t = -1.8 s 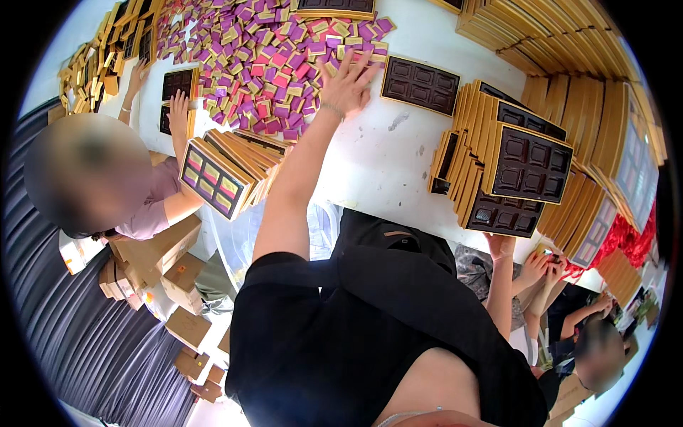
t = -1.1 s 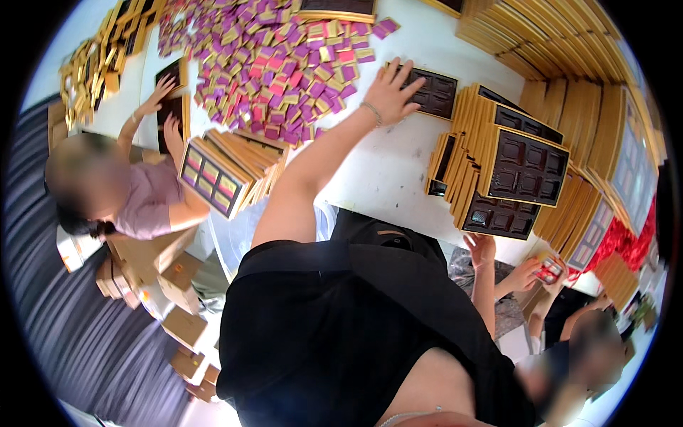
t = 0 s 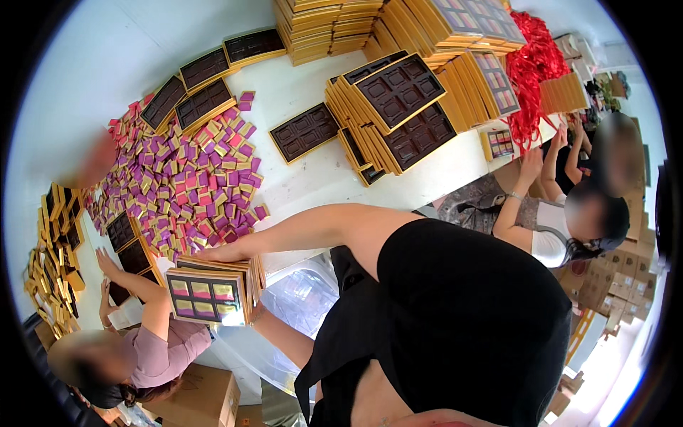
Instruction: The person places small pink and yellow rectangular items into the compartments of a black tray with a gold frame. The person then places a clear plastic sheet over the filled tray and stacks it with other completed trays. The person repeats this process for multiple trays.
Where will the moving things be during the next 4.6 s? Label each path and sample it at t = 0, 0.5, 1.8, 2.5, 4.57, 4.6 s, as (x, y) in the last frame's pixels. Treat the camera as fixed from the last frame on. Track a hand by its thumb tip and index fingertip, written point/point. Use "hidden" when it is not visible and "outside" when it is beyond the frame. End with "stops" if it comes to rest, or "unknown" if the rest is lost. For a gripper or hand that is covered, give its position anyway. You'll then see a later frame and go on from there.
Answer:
stack of filled gold trays: (211, 294) (248, 209) (454, 83) (480, 82) (487, 75) (487, 75)
stack of filled gold trays: (489, 85) (489, 85) hidden (472, 82) (506, 68) (506, 68)
left hand: (192, 319)/(198, 293) (211, 228)/(238, 188) (468, 147)/(454, 137) (466, 83)/(443, 78) (308, 130)/(297, 91) (301, 114)/(281, 82)
right hand: (171, 260)/(170, 271) (353, 117)/(284, 142) unknown

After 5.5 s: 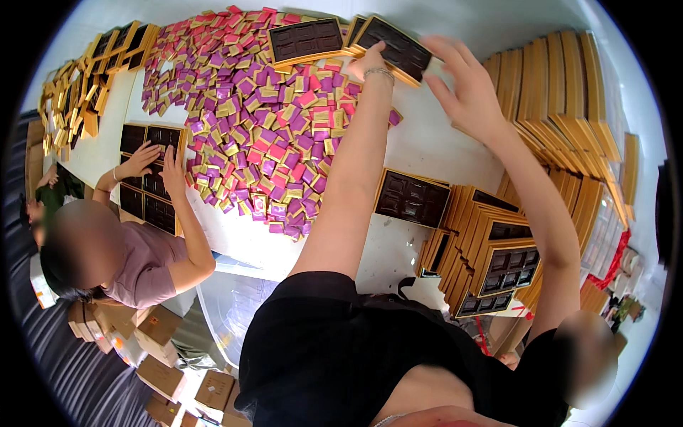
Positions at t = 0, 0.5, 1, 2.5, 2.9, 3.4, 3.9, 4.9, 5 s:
empty black tray with gold frame: (413, 199) (413, 199) (413, 199) (413, 199) (413, 199) (411, 202) (407, 203) (422, 273) hidden
small stack of empty black trays: (306, 42) (313, 49) (341, 245) (382, 244) (382, 244) (395, 244) (393, 247) (403, 308) hidden
stack of empty black trays: hidden hidden hidden (489, 210) (488, 215) (493, 213) (493, 223) (499, 308) (493, 301)
stack of empty black trays: hidden hidden hidden (474, 234) (473, 241) (477, 247) (475, 254) (467, 316) (454, 308)
stack of empty black trays: hidden hidden hidden (468, 285) (469, 292) (470, 296) (468, 303) (480, 359) (480, 359)
left hand: (376, 44)/(359, 59) (282, 47)/(286, 39) (316, 231)/(327, 214) (460, 171)/(447, 176) (368, 210)/(354, 170) (388, 210)/(370, 172) (382, 205)/(372, 175) (454, 312)/(430, 255) (438, 298)/(416, 238)
right hand: (430, 75)/(425, 43) (295, 17)/(303, 18) (347, 213)/(343, 190) (486, 275)/(481, 264) (504, 333)/(499, 317) (510, 344)/(506, 328) (514, 335)/(509, 316) (494, 322)/(511, 275) (482, 317)/(507, 267)

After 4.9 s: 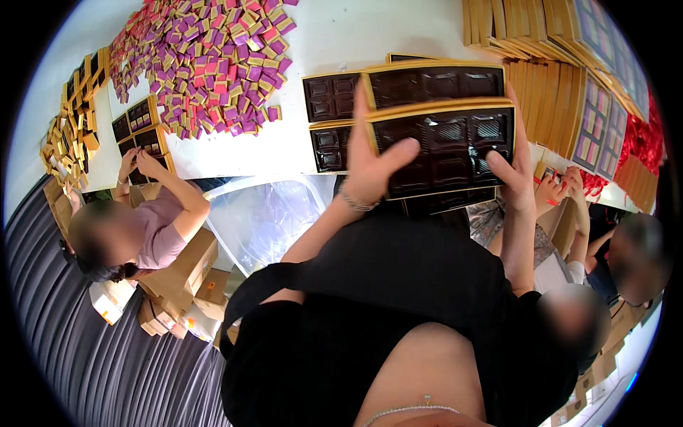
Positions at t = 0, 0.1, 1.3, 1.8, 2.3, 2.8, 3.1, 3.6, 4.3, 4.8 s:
stack of empty black trays: (435, 84) (401, 66) (358, 112) (358, 112) (358, 112) (358, 112) (358, 112) (358, 112) (347, 93) (346, 91)
stack of empty black trays: (443, 149) (406, 133) (352, 149) (362, 154) (362, 154) (362, 154) hidden hidden hidden hidden
stack of empty black trays: (416, 59) (418, 61) (444, 102) (452, 104) (452, 104) (452, 104) (452, 104) (452, 104) (450, 96) (447, 95)
stack of empty black trays: (448, 200) (448, 200) (448, 200) (457, 183) (454, 173) (451, 164) (451, 164) (451, 164) (448, 158) (450, 156)
small stack of empty black trays: hidden hidden (451, 167) (449, 166) (430, 156) (320, 122) (352, 157) (358, 155) (353, 152) (361, 151)
left hand: (410, 140)/(356, 80) (370, 121)/(323, 65) (321, 145)/(302, 121) (356, 122)/(345, 88) (398, 164)/(364, 115) (274, 133)/(268, 116) (314, 153)/(298, 138) (306, 134)/(269, 118) (287, 101)/(312, 95) (294, 110)/(319, 102)
right hand: (485, 148)/(496, 83) (453, 137)/(472, 64) (475, 74)/(466, 58) (488, 166)/(492, 142) (473, 162)/(482, 138) (421, 126)/(433, 93) (458, 135)/(472, 106) (475, 128)/(488, 106) (504, 104)/(473, 96) (493, 100)/(466, 101)

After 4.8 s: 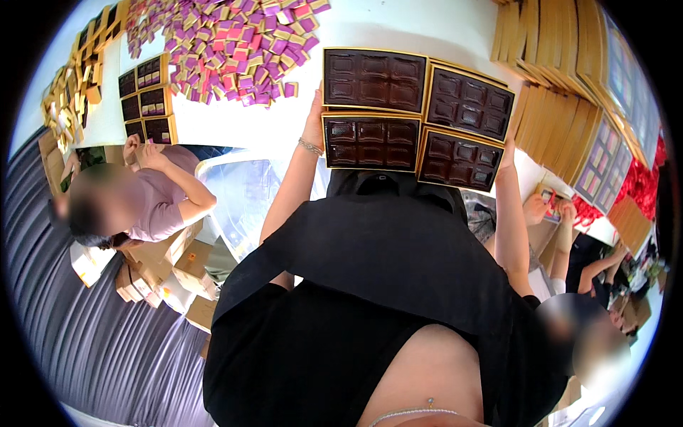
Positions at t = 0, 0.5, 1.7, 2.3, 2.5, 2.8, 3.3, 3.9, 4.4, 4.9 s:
stack of empty black trays: (375, 80) (329, 94) (297, 66) (301, 80) (299, 87) stops
stack of empty black trays: (468, 104) (430, 93) (398, 45) (400, 54) stops
stack of empty black trays: (460, 161) (433, 157) (414, 109) (417, 122) stops
small stack of empty black trays: (371, 142) (345, 152) (325, 119) (329, 137) (326, 142) stops
purple and gold wrapped piece: hidden hidden hidden hidden hidden hidden (247, 52) (271, 89) (274, 90) (267, 95)
purple and gold wrapped piece: hidden hidden hidden hidden hidden hidden (262, 14) (316, 58) (314, 60) (313, 63)
left hand: (312, 90)/(338, 87) (287, 109)/(312, 103) (271, 99)/(297, 87) (268, 116)/(287, 102) (239, 88)/(233, 84) (263, 32)/(253, 26) (243, 52)/(238, 41) (277, 97)/(265, 98) (297, 116)/(268, 83) (296, 25)/(289, 14)
right hand: (507, 117)/(480, 112) (481, 93)/(453, 89) (460, 43)/(431, 48) (468, 46)/(452, 50) outside (265, 16)/(264, 11) (268, 15)/(264, 17) (324, 48)/(315, 46) (331, 91)/(308, 57) (296, 9)/(299, 7)

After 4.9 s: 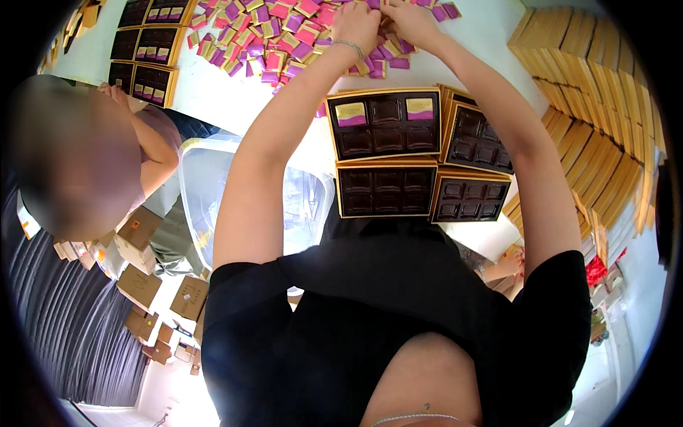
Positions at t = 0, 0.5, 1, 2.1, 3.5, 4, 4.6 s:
purple and gold wrapped piece: hidden hidden hidden (374, 7) (482, 127) (491, 131) (491, 131)
purple and gold wrapped piece: hidden hidden hidden hidden hidden outside (357, 179)
left hand: (375, 31)/(373, 15) (399, 117)/(417, 107) (389, 165)/(389, 108) (385, 23)/(381, 13) (364, 0)/outside (359, 3)/outside (354, 193)/(365, 189)
right hand: (386, 16)/(389, 15) (474, 117)/(475, 108) (446, 159)/(460, 115) (504, 137)/(510, 120) (473, 174)/(487, 129) (469, 60)/(468, 44) (414, 125)/(398, 105)

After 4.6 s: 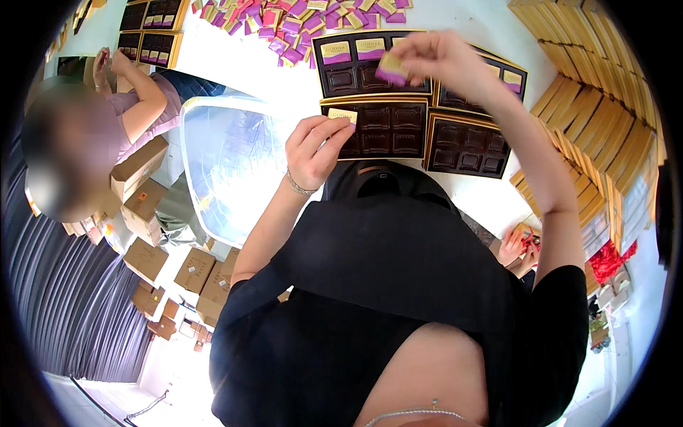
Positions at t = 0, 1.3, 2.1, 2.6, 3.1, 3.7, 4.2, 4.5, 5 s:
purple and gold wrapped piece: (393, 69) (372, 119) stops
purple and gold wrapped piece: hidden hidden (271, 38) (395, 119) (403, 114) (405, 120) stops
purple and gold wrapped piece: hidden hidden hidden (440, 74) (447, 136) (449, 138) (449, 138) (449, 138) hidden
purple and gold wrapped piece: hidden hidden hidden hidden hidden hidden outside outside (476, 137)
purple and gold wrapped piece: hidden hidden hidden hidden hidden hidden outside outside (491, 138)
left hand: (339, 133)/(348, 126) (350, 146)/(328, 106) (279, 47)/(275, 36) (391, 140)/(400, 126) (411, 151)/(407, 121) (376, 58)/(374, 23) outside outside (473, 137)/(469, 132)
right hand: (400, 62)/(383, 45) (371, 119)/(360, 82) outside (440, 60)/(436, 56) (443, 147)/(453, 128) (488, 56)/(488, 38) outside (484, 6)/outside (499, 151)/(502, 135)

